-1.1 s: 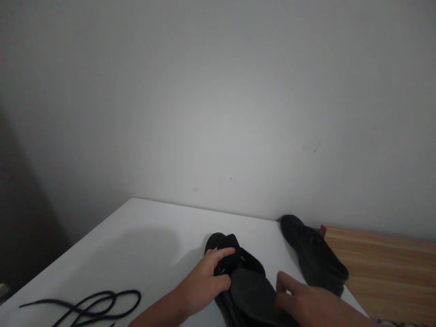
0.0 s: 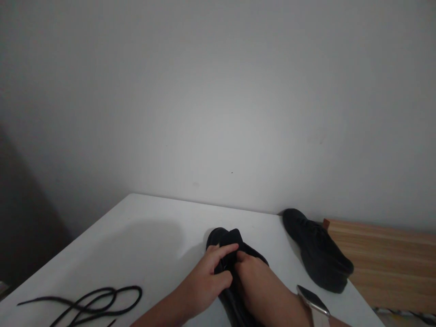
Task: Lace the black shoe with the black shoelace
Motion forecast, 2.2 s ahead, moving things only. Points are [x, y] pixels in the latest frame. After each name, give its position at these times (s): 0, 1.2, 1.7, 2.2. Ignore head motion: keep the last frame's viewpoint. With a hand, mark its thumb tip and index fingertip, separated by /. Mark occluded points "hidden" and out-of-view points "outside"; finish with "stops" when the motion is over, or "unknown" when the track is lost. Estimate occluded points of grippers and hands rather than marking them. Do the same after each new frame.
left hand: [226, 282]/[238, 247] [224, 279]/[238, 249] [222, 280]/[237, 249] [217, 273]/[233, 249]
right hand: [245, 277]/[228, 266] [241, 303]/[238, 311] unknown

